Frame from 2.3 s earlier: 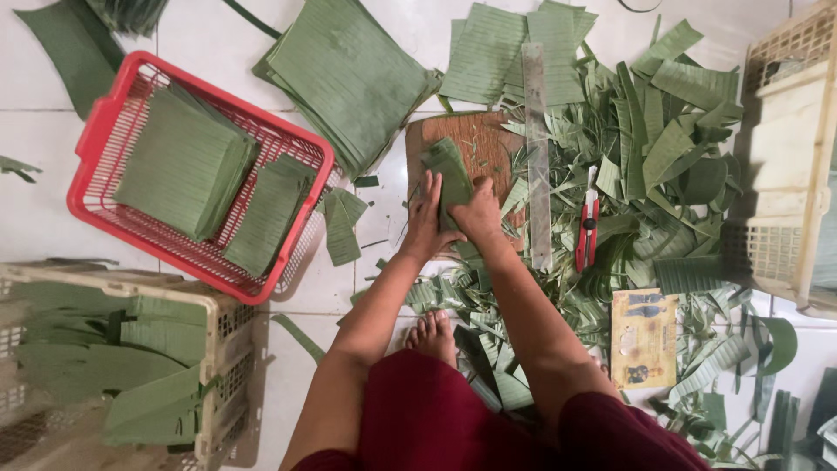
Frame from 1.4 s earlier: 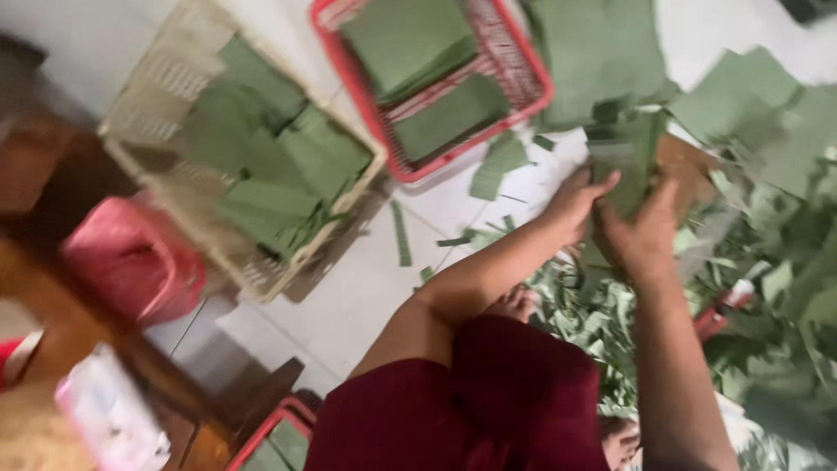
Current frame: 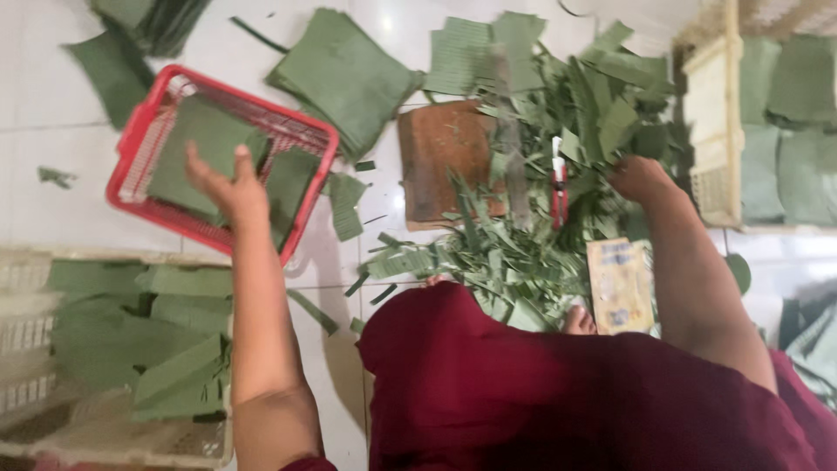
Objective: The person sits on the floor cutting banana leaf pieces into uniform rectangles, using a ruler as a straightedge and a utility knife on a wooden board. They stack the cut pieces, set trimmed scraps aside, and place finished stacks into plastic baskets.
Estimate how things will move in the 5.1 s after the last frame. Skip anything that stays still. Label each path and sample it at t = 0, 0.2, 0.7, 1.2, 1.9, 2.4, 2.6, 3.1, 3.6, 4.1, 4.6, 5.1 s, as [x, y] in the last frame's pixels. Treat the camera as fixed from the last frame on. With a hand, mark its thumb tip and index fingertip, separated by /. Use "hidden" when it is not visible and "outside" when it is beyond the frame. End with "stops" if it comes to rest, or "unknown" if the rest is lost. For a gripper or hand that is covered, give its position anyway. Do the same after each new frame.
bundle of tapered banana leaf pieces: hidden hidden outside outside outside outside [832, 396] [798, 404] [787, 413] [792, 406] [771, 229] [530, 159]
left hand: [241, 143]/[181, 135] [379, 121]/[344, 83] [543, 213]/[549, 189] [691, 296]/[690, 272] [784, 311]/[752, 316] [750, 354]/[729, 352] [754, 365]/[729, 360] [754, 372]/[724, 360] [756, 371]/[729, 359] [699, 330]/[683, 315] [764, 222]/[731, 192] [515, 110]/[563, 113]
right hand: [601, 172]/[609, 166] [630, 153]/[636, 152] outside [828, 408]/[820, 405] [833, 326]/outside outside [815, 405]/outside [803, 425]/[833, 407] [773, 422]/[803, 417] [776, 405]/[816, 403] [740, 252]/[786, 203] [553, 151]/[546, 106]

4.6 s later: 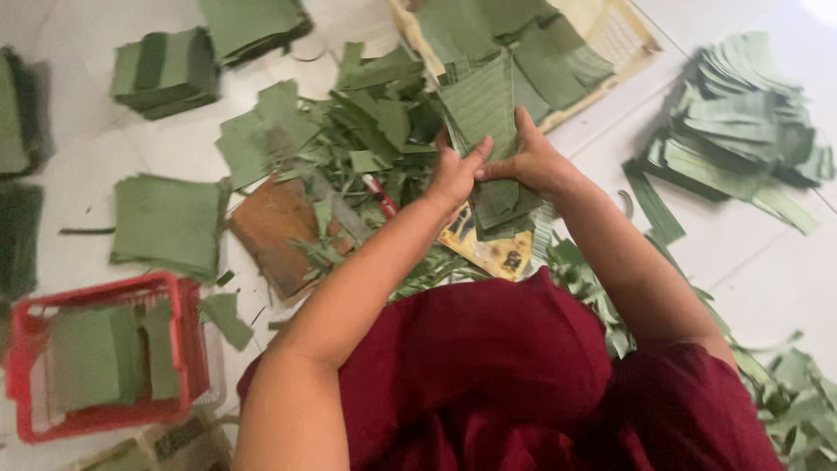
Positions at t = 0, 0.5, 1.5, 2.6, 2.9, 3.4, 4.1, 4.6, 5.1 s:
bundle of tapered banana leaf pieces: [487, 141] [247, 218] [315, 210] [265, 196] [266, 203] [293, 205] [285, 220] [259, 215] [255, 215]
left hand: [486, 137]/[470, 123] [207, 192]/[266, 162] [315, 207]/[324, 199] [294, 200]/[295, 192] [267, 219]/[301, 197] [276, 210]/[300, 197] [286, 214]/[312, 203] [279, 211]/[304, 197] [265, 211]/[293, 190]
right hand: [479, 173]/[501, 109] [275, 196]/[264, 161] [324, 189]/[328, 193] [299, 219]/[302, 190] [300, 214]/[296, 194] [360, 145]/[358, 138] [287, 212]/[279, 207] [290, 237]/[283, 226] [292, 239]/[284, 200]

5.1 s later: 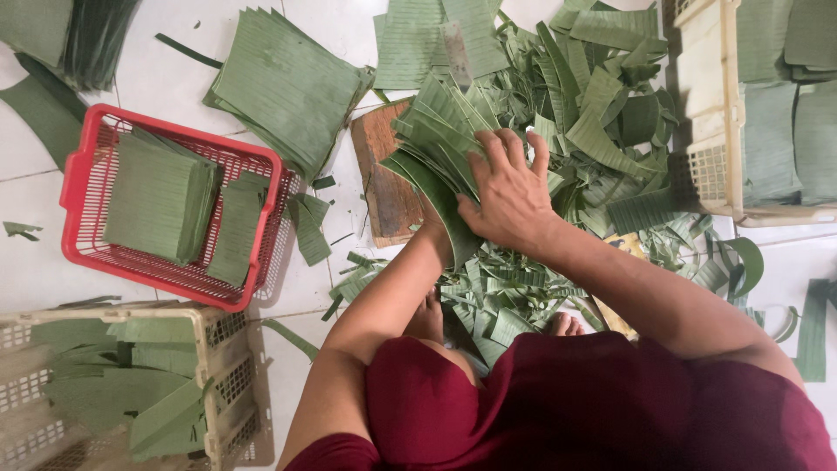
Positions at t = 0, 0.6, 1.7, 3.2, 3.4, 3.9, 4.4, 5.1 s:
left hand: [435, 150]/[484, 142] [424, 157]/[464, 145] [437, 162]/[465, 152] [438, 158]/[470, 162] [433, 159]/[463, 158] [422, 156]/[468, 145] [423, 155]/[460, 143] [431, 156]/[465, 160]
right hand: [459, 204]/[476, 153] [523, 159]/[519, 131] [475, 188]/[476, 147] [474, 174]/[489, 129] [468, 169]/[479, 142] [561, 113]/[576, 97] [467, 190]/[471, 159] [473, 177]/[469, 146]

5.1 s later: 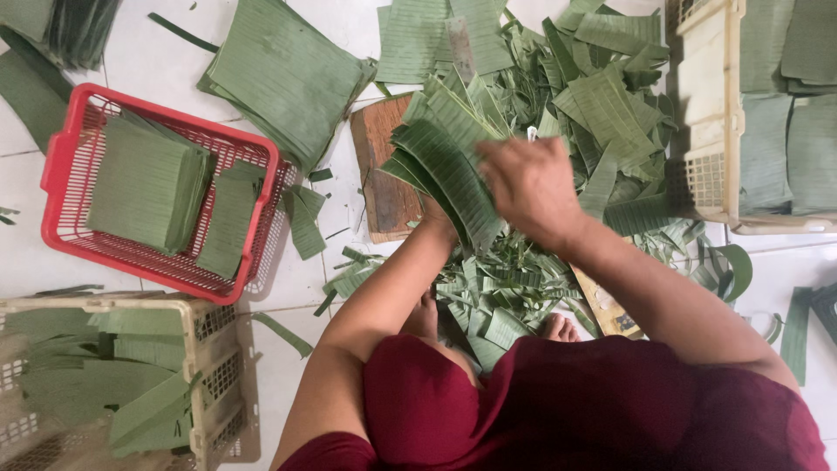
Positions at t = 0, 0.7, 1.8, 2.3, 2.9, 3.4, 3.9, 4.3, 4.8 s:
bundle of tapered banana leaf pieces: [447, 160] [445, 158] [452, 163] [464, 163] [463, 171] [467, 172] [462, 167] [437, 148] [448, 143]
left hand: [434, 153]/[468, 159] [427, 152]/[466, 151] [438, 151]/[463, 156] [431, 153]/[476, 154] [428, 167]/[459, 172] [431, 169]/[461, 168] [428, 159]/[460, 163] [416, 144]/[448, 142] [413, 151]/[439, 146]
right hand: [479, 177]/[476, 145] [483, 176]/[486, 130] [527, 128]/[530, 132] [636, 202]/[640, 208] [542, 313]/[548, 316] [544, 317]/[553, 315] [545, 313]/[553, 309] [494, 170]/[505, 136] [451, 241]/[424, 210]

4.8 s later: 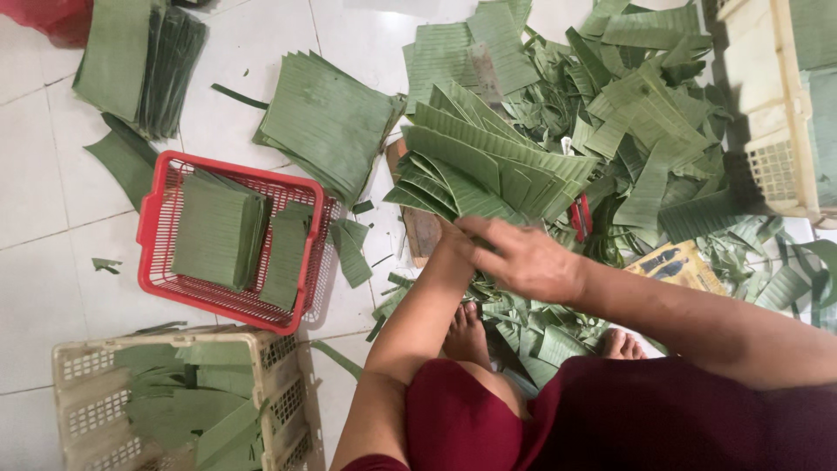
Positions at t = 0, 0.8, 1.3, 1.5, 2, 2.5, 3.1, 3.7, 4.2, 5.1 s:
bundle of tapered banana leaf pieces: [481, 164] [465, 170] [471, 172] [472, 171] [472, 176] [473, 181] [481, 179] [469, 179] [475, 179] [467, 184]
left hand: [448, 175]/[473, 167] [457, 178]/[477, 169] [464, 177]/[488, 166] [463, 175]/[492, 169] [462, 177]/[488, 173] [467, 175]/[492, 172] [466, 173]/[493, 169] [461, 177]/[486, 171] stops
right hand: [490, 262]/[460, 234] [491, 198]/[484, 163] [476, 202]/[488, 173] [481, 207]/[488, 168] [499, 199]/[487, 170] [505, 185]/[496, 179] [562, 153]/[573, 132] [516, 192]/[521, 152] [503, 227]/[485, 185] [497, 216]/[504, 188]

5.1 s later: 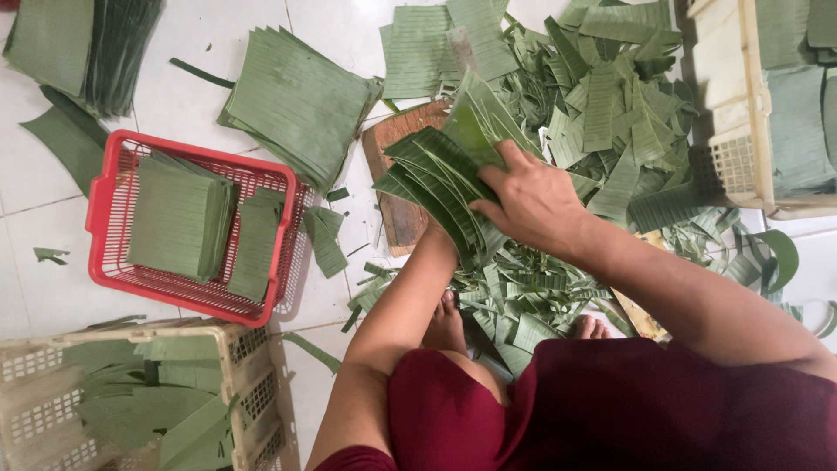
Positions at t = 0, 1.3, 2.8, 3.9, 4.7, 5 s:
bundle of tapered banana leaf pieces: [447, 170] [459, 164] [465, 168] [459, 168] [408, 170] [403, 169]
left hand: [437, 163]/[461, 156] [439, 164]/[464, 157] [444, 167]/[469, 156] [440, 168]/[466, 155] [392, 149]/[422, 121] [387, 155]/[413, 128]
right hand: [478, 203]/[486, 174] [467, 211]/[469, 192] [586, 111]/[577, 99] [588, 112]/[602, 105] [429, 184]/[427, 161] [441, 172]/[444, 138]

